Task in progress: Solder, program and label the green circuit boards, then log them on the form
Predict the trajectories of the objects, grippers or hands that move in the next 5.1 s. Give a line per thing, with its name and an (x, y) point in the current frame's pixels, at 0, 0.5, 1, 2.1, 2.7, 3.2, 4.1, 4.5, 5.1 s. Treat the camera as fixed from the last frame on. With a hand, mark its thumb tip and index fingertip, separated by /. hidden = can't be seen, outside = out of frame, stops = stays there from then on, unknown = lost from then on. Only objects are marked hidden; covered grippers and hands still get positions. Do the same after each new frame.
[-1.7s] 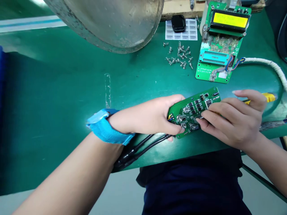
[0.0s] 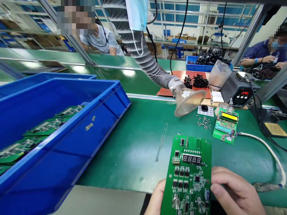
green circuit board with black cables: (188, 178) (194, 184) (196, 182) (196, 177) (194, 174) (197, 179) (199, 162) stops
right hand: (211, 188)/(205, 192) (199, 190)/(205, 181) (207, 193)/(201, 180) (207, 187)/(203, 177) (203, 183)/(204, 175) (250, 170)/(250, 192) outside outside (252, 207)/(235, 201)

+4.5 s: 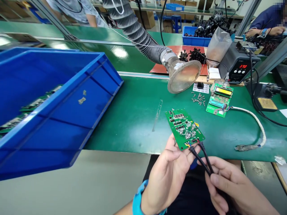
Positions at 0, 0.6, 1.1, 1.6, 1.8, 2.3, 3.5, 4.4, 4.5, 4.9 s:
green circuit board with black cables: (185, 128) (184, 127) (201, 140) (205, 139) (206, 139) (216, 139) stops
programming probe with white cable: (247, 148) (247, 148) (247, 148) (247, 148) (246, 144) (250, 139) (232, 130) stops
left hand: (182, 151)/(187, 124) (184, 167)/(183, 126) (187, 153)/(193, 148) (199, 151)/(203, 141) (198, 151)/(203, 142) (207, 152)/(213, 143) (210, 149)/(212, 142) stops
right hand: (207, 178)/(195, 166) (227, 157)/(214, 154) (245, 156)/(228, 150) (241, 131)/(239, 123) (245, 140)/(255, 137) (256, 139)/(254, 132) (226, 136)/(227, 130) stops

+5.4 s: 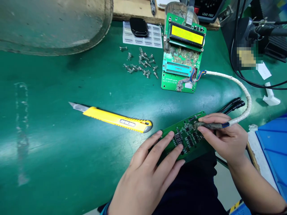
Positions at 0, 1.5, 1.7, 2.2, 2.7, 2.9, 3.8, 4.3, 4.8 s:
programming probe with white cable: (212, 125) (207, 123) stops
right hand: (200, 128)/(202, 124) (198, 126)/(196, 122) stops

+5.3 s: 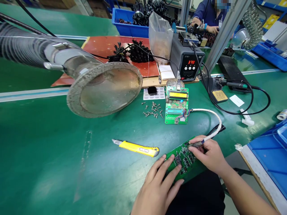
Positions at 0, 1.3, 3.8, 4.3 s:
programming probe with white cable: (197, 144) (197, 144) hidden (238, 156)

